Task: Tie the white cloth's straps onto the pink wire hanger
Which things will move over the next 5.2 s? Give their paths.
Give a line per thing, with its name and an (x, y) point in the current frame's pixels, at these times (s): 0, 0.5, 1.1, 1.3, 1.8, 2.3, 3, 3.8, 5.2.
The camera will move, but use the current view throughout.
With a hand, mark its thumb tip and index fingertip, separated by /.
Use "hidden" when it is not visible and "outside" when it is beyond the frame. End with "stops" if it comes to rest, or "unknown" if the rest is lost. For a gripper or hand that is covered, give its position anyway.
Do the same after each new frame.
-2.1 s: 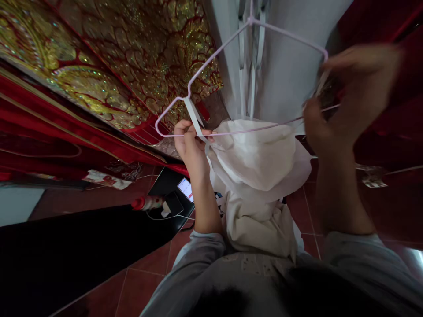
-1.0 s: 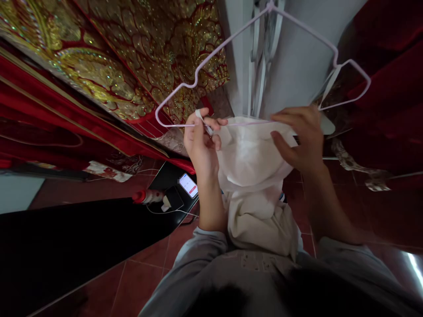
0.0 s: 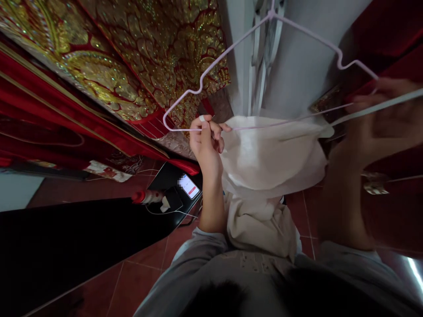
white cloth with straps: (268, 176) (251, 178) (254, 178) (257, 177) (268, 176) (261, 180) (251, 179) (249, 175) (265, 175)
left hand: (204, 114)/(210, 120) (164, 130)/(163, 124) (220, 117)/(200, 98) (196, 114)/(190, 114) (197, 118)/(198, 120) (203, 116)/(202, 122) (189, 125)/(202, 132) (137, 121)/(135, 113) (180, 114)/(187, 126)
right hand: (327, 119)/(389, 67) (273, 138)/(273, 119) (276, 135)/(276, 124) (274, 140)/(277, 118) (332, 102)/(357, 73) unknown

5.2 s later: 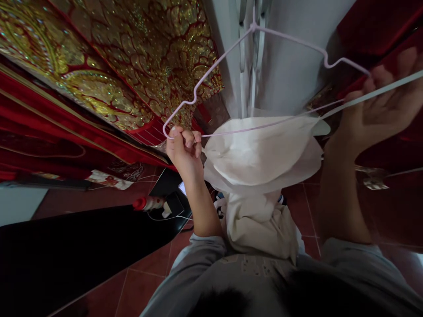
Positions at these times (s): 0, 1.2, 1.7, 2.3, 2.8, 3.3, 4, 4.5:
pink wire hanger: (259, 85) (248, 86) (242, 89) (240, 89) (253, 88) (254, 88) (252, 87) (256, 86)
white cloth with straps: (259, 176) (251, 184) (252, 185) (259, 184) (252, 181) (252, 182) (251, 179) (258, 175)
left hand: (173, 122)/(182, 132) (209, 140)/(201, 125) (210, 116)/(216, 127) (216, 114)/(230, 133) (192, 137)/(194, 135) (176, 108)/(180, 110) (176, 113)/(175, 125) (175, 117)/(176, 126)
right hand: (344, 99)/(411, 50) (274, 132)/(274, 116) (260, 137)/(277, 102) (295, 103)/(310, 83) (276, 132)/(271, 129) (281, 130)/(276, 130) (318, 94)/(310, 81) outside/(418, 48)

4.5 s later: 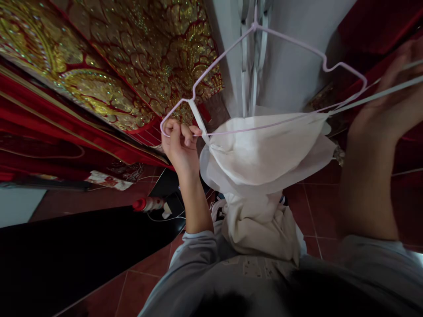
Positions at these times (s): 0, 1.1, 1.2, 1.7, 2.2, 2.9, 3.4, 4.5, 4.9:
pink wire hanger: (259, 86) (257, 89) (259, 89) (260, 86) (256, 85) (284, 75) (256, 85) (258, 82) (262, 83)
white cloth with straps: (261, 176) (258, 184) (258, 184) (247, 181) (249, 181) (253, 184) (259, 179) (249, 180) (246, 181)
left hand: (176, 117)/(177, 126) (219, 135)/(224, 137) (217, 137)/(222, 144) (163, 130)/(146, 118) (201, 132)/(196, 129) (208, 137)/(208, 141) (187, 129)/(191, 137) (185, 128)/(187, 129) (181, 121)/(169, 112)
right hand: outside (267, 138)/(271, 130) (268, 136)/(272, 130) (267, 137)/(273, 129) (266, 140)/(267, 127) (293, 142)/(310, 119) (340, 78)/(361, 38) (272, 126)/(267, 119) (277, 128)/(273, 127)

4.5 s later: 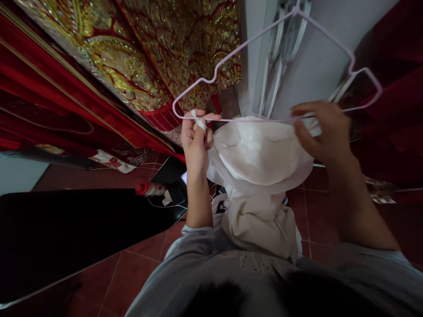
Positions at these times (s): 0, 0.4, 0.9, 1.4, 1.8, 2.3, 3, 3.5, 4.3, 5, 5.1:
pink wire hanger: (286, 76) (291, 77) (284, 77) (282, 81) (283, 79) (282, 84) (276, 77) (280, 81) (288, 84) (289, 79) (288, 78)
white cloth with straps: (259, 176) (257, 177) (262, 179) (267, 179) (274, 178) (267, 181) (263, 179) (267, 181) (264, 180) (270, 180) (269, 180)
left hand: (203, 115)/(203, 117) (201, 107)/(190, 96) (191, 100)/(191, 101) (209, 108)/(212, 115) (214, 107)/(212, 117) (225, 133)/(229, 133) (198, 109)/(211, 123) (202, 108)/(213, 124) (222, 85)/(214, 104) (212, 113)/(220, 122) (209, 114)/(218, 121)
right hand: (288, 125)/(284, 117) (295, 127)/(289, 126) (291, 128)/(284, 126) (331, 93)/(325, 76) (372, 112)/outside (294, 128)/(302, 105) (306, 130)/(329, 102) (312, 103)/(307, 83) (288, 134)/(286, 130) (330, 116)/(320, 108) (325, 112)/(312, 98)

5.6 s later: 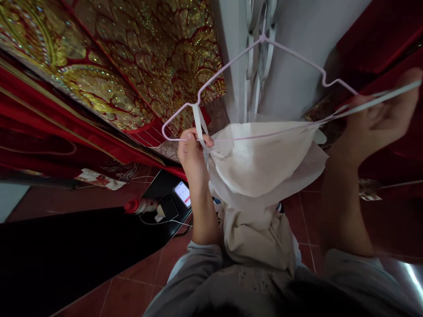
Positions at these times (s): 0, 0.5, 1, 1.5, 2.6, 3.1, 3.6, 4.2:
pink wire hanger: (263, 93) (265, 98) (261, 98) (256, 98) (263, 97) (257, 96) (256, 97) (260, 97)
white cloth with straps: (262, 185) (254, 193) (244, 191) (259, 191) (252, 191) (253, 188) (263, 187) (253, 190)
left hand: (188, 128)/(201, 136) (197, 139)/(211, 140) (156, 127)/(152, 119) (190, 125)/(198, 131) (196, 107)/(198, 112) (191, 127)/(198, 135) (186, 127)/(193, 134) (133, 130)/(150, 114)
right hand: (360, 107)/outside (265, 145)/(269, 127) (266, 147)/(269, 126) (329, 110)/(344, 94) (274, 143)/(268, 137) (316, 119)/(309, 112) (362, 120)/outside (275, 143)/(284, 126)

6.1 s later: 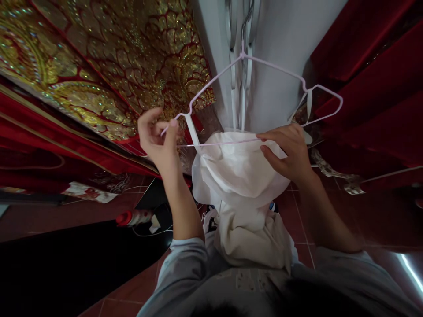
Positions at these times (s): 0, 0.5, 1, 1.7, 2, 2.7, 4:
pink wire hanger: (247, 106) (238, 106) (239, 105) (243, 106) (243, 105) (239, 107) (250, 103)
left hand: (174, 119)/(161, 117) (189, 135)/(185, 136) (193, 141)/(187, 140) (112, 139)/(132, 121) (159, 142)/(158, 138) (184, 140)/(191, 148) (190, 142)/(195, 146)
right hand: (260, 146)/(255, 140) (295, 127)/(278, 127) (312, 141)/(336, 115) (257, 150)/(266, 124) (252, 156)/(264, 124) (292, 115)/(300, 91) (303, 123)/(294, 113)

